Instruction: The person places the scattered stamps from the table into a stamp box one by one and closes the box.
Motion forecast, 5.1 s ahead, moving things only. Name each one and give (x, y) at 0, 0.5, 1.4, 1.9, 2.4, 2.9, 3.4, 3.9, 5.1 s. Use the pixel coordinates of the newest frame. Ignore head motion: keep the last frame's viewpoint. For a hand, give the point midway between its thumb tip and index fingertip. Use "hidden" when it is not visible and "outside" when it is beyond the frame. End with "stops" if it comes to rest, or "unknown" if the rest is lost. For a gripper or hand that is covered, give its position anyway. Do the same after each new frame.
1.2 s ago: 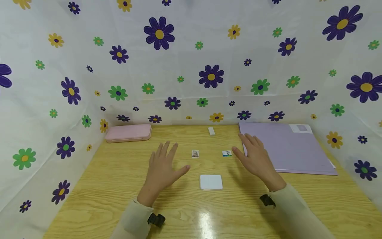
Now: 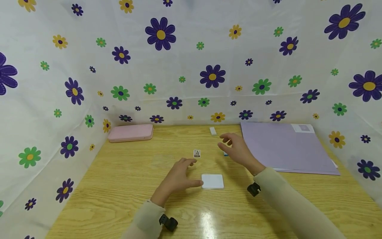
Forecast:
stamp with brown picture: (197, 153) (197, 153) (197, 153) (196, 153) (197, 153) (197, 152) (200, 150) (205, 156) (207, 175)
left hand: (201, 169) (204, 174) (205, 180) stops
right hand: (219, 140) (211, 142) (201, 148) (200, 150) (201, 150) (201, 148) (204, 147) (209, 151) (209, 169)

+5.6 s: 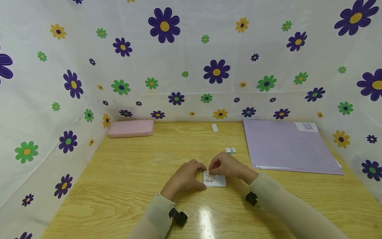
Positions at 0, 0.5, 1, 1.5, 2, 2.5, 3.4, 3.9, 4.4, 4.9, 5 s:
right hand: (210, 171) (210, 172) (211, 172) (210, 172) (210, 173) (210, 171) (219, 152) (226, 147) (231, 145) stops

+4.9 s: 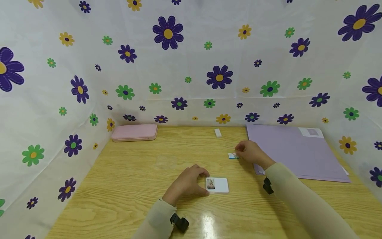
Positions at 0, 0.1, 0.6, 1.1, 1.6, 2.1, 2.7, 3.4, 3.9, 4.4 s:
white stamp with blue-green design: (233, 156) (233, 156) (233, 156) (234, 155) (233, 156) (231, 157) (228, 167) (224, 177) (222, 182) (222, 183)
right hand: (236, 151) (236, 151) (236, 152) (237, 152) (235, 152) (233, 154) (231, 164) (226, 173) (224, 177) (223, 178)

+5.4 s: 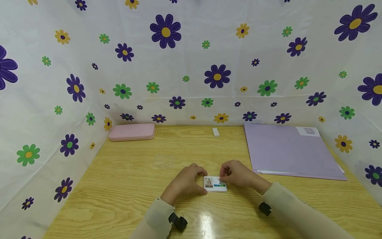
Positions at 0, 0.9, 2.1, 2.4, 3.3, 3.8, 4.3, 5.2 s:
left hand: (208, 182) (208, 183) (198, 169) (191, 166) (174, 161) (166, 160) (161, 159) (160, 160)
right hand: (220, 178) (221, 176) (211, 164) (205, 163) (189, 160) (184, 159) (178, 159) (174, 161)

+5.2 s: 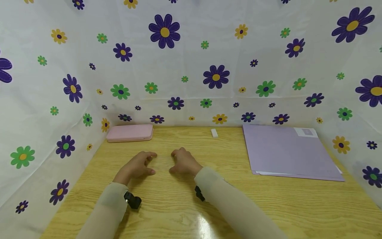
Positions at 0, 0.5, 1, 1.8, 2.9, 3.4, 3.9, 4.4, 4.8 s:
clear plastic box lid: (162, 163) (162, 162) (161, 163) (165, 165) (172, 170) (182, 173) (193, 176) (204, 178) (212, 180)
left hand: (159, 162) (158, 162) (157, 162) (160, 162) (166, 166) (175, 169) (185, 172) (195, 173) (202, 176)
right hand: (172, 162) (171, 162) (171, 162) (174, 162) (182, 166) (191, 169) (201, 172) (211, 174) (218, 177)

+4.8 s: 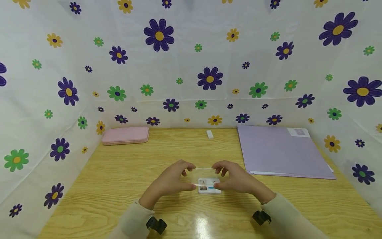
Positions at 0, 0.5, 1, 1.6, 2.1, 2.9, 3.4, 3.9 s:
clear plastic box lid: (205, 177) (209, 181) (210, 183) stops
left hand: (197, 175) (202, 179) (203, 182) (202, 184) stops
right hand: (213, 176) (217, 178) (218, 181) (218, 184) stops

